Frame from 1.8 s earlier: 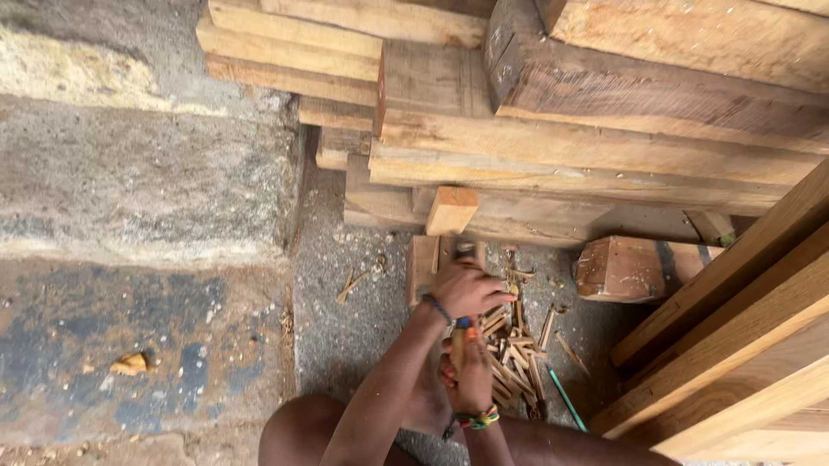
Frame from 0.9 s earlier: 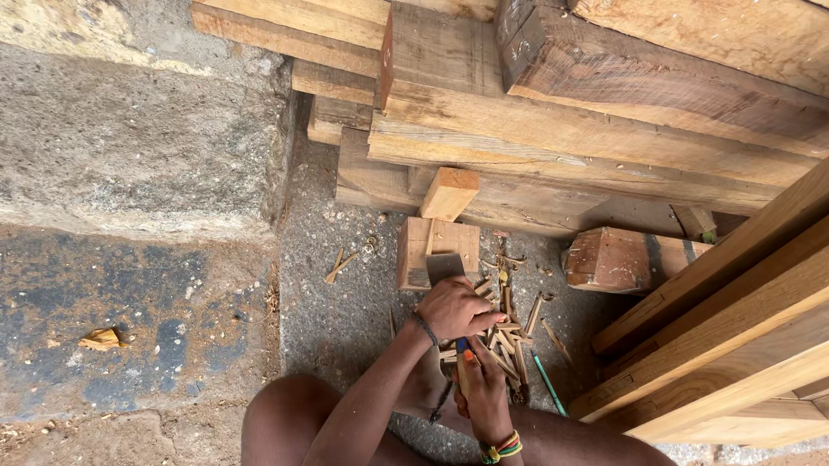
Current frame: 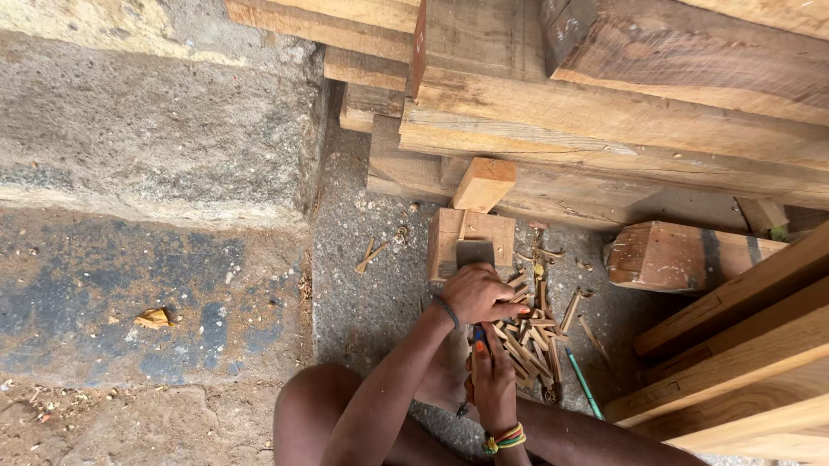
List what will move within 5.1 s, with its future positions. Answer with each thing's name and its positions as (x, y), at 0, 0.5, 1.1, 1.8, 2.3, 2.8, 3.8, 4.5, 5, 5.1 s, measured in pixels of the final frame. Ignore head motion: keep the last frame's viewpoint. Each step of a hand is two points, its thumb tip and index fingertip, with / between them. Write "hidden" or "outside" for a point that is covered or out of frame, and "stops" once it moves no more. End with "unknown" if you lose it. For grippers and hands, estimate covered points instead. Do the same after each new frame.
wide-bladed chisel with blue collar: (475, 256) (477, 233) (494, 247) (515, 284) (511, 286) (507, 280) (469, 262) (467, 260) (469, 252) (469, 251)
left hand: (525, 313)/(500, 303) (524, 288)/(500, 278) (483, 269)/(472, 261) (462, 258)/(460, 234) (463, 249)/(451, 236) (461, 253)/(451, 236) (518, 314)/(494, 308) (509, 310)/(493, 302) (511, 302)/(493, 295) (511, 302)/(493, 294)
right hand: (482, 346)/(486, 323) (479, 318)/(481, 296) (491, 311)/(490, 290) (521, 348)/(521, 327) (518, 353)/(518, 331) (515, 351)/(517, 328) (489, 357)/(486, 330) (475, 355)/(475, 330) (472, 347)/(475, 321) (473, 344)/(476, 320)

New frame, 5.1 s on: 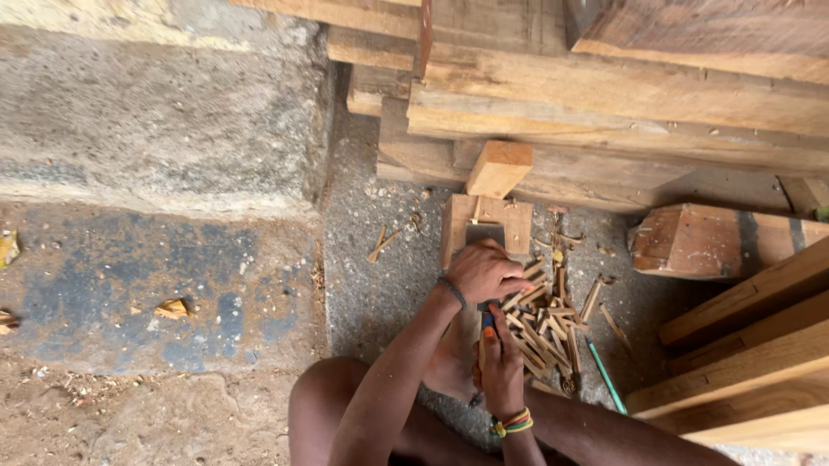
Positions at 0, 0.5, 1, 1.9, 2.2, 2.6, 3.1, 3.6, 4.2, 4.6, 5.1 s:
wide-bladed chisel with blue collar: (486, 237) (491, 209) (494, 220) (514, 256) (513, 255) (581, 284) (664, 330) (662, 330) (629, 321) (629, 323) (613, 316)
thin pale wooden peg: (477, 210) hidden hidden (361, 220) (373, 234) (376, 242) stops
short brown wooden peg: hidden hidden hidden hidden hidden hidden hidden hidden (487, 234) (488, 204) (493, 214)
left hand: (530, 289)/(511, 281) (536, 254)/(517, 246) (513, 264)/(504, 248) (358, 226)/(351, 226) (369, 236)/(351, 232) (354, 234)/(349, 224) (486, 291)/(479, 284) (505, 296)/(500, 281) (475, 233)/(462, 220) (481, 202)/(461, 189) (470, 238)/(456, 209)
right hand: (490, 332)/(493, 307) (494, 292)/(496, 271) (505, 296)/(499, 272) (515, 321)/(516, 297) (514, 321)/(519, 297) (573, 351)/(580, 325) (641, 401)/(647, 374) (636, 404)/(643, 377) (615, 398)/(624, 370) (615, 396)/(625, 370) (605, 391)/(615, 363)

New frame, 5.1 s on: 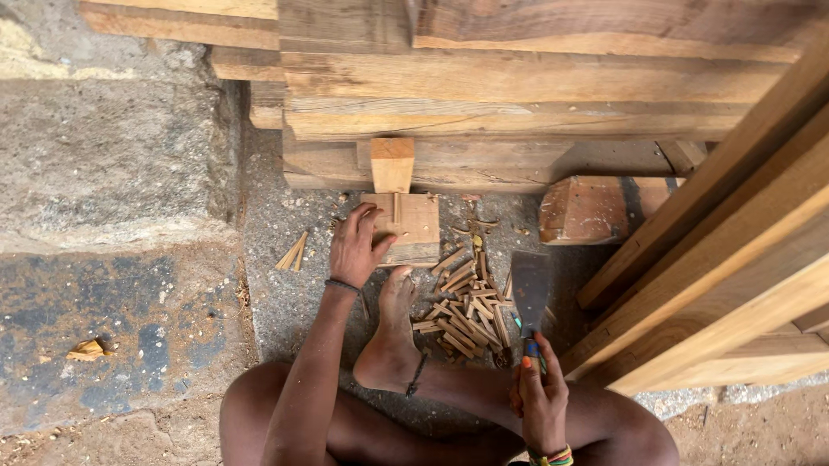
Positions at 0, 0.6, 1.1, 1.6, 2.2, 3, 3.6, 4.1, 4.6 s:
wide-bladed chisel with blue collar: (530, 290) (457, 260) (422, 248) stops
left hand: (395, 237)/(377, 210) (422, 240)/(394, 211) (475, 306)/(454, 293) (473, 303)/(454, 291) (475, 303)/(454, 292) (473, 304)/(455, 290) (473, 305)/(456, 290) (473, 305)/(455, 290) (474, 298)/(453, 289)
right hand: (529, 361)/(538, 333) (461, 332)/(466, 303) (442, 335)/(444, 315) (441, 336)/(444, 316) (442, 338)/(444, 316) (443, 336)/(444, 315) (444, 337)/(444, 317) (444, 339)/(444, 319) (441, 335)/(440, 314)

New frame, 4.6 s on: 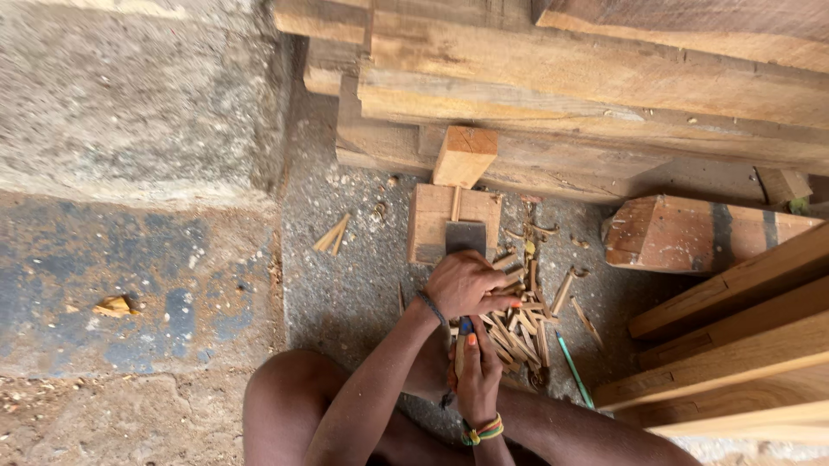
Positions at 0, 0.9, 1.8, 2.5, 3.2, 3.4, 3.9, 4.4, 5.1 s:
wide-bladed chisel with blue collar: (466, 241) (471, 241) (473, 241) (476, 241) (476, 238) (478, 237) (486, 229) (479, 228) (480, 213)
left hand: (515, 305)/(492, 290) (518, 309)/(494, 293) (519, 311)/(494, 295) (521, 311)/(496, 295) (524, 301)/(497, 293) (529, 295)/(502, 288) (547, 268)/(521, 272) (524, 272)/(506, 268) (525, 254)/(515, 246)
right hand: (474, 337)/(474, 313) (476, 339)/(478, 317) (478, 339)/(481, 316) (479, 340)/(482, 317) (485, 335)/(488, 313) (486, 335)/(491, 312) (519, 320)/(516, 299) (478, 322)/(483, 298) (475, 297)/(476, 273)

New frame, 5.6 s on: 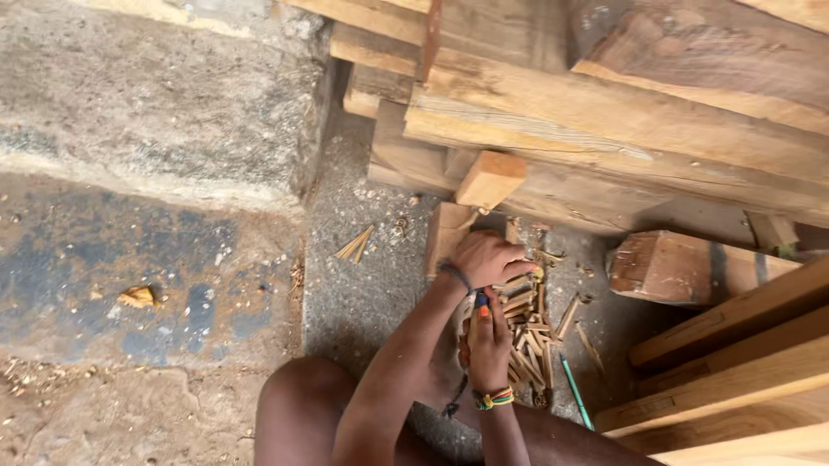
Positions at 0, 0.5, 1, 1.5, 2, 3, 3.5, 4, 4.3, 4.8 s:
wide-bladed chisel with blue collar: (491, 227) (526, 258) (496, 260) (498, 260) (493, 255) (492, 233) (521, 237) (522, 270) stops
left hand: (535, 269)/(513, 261) (576, 331)/(547, 319) (553, 326)/(530, 320) (553, 328)/(529, 323) (543, 316)/(516, 311) (537, 287)/(519, 282) (535, 280)/(522, 263) (470, 253)/(469, 226) (469, 238)/(461, 220) (485, 255)/(466, 216)
right hand: (489, 312)/(489, 292) (531, 353)/(523, 331) (516, 359)/(511, 337) (517, 360)/(515, 336) (503, 351)/(507, 324) (490, 321)/(493, 297) (513, 311)/(516, 286) (519, 338)/(521, 317) (519, 340)/(524, 317) (517, 348)/(523, 323)

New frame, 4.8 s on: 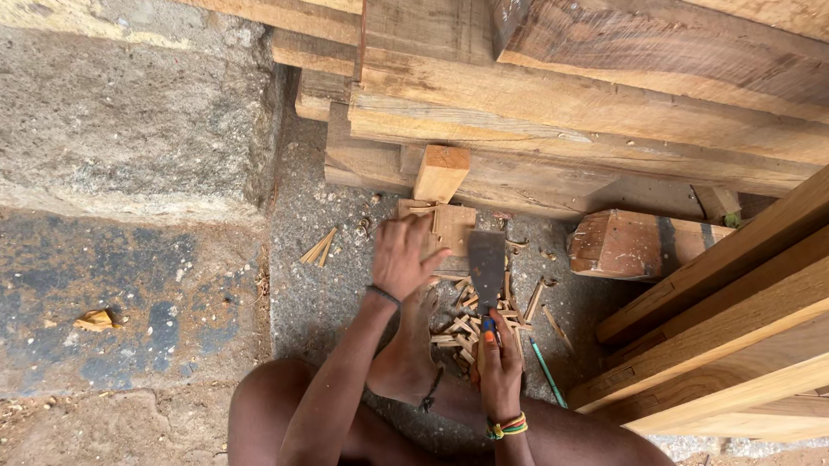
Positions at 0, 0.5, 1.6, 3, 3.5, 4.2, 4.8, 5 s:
wide-bladed chisel with blue collar: (486, 265) (454, 254) (453, 250) (480, 256) (558, 308) (582, 311) (530, 296) (514, 287)
left hand: (451, 249)/(428, 213) (508, 315)/(488, 306) (506, 310)/(482, 298) (527, 316)/(508, 306) (473, 251)/(477, 244) (497, 248)/(509, 241) (380, 221)/(377, 212) (427, 225)/(431, 217)
right hand: (488, 337)/(494, 312) (470, 349)/(472, 323) (469, 344)/(468, 320) (490, 346)/(485, 324) (542, 388)/(546, 362) (554, 387)/(564, 363) (516, 371)/(520, 347) (498, 366)/(510, 339)

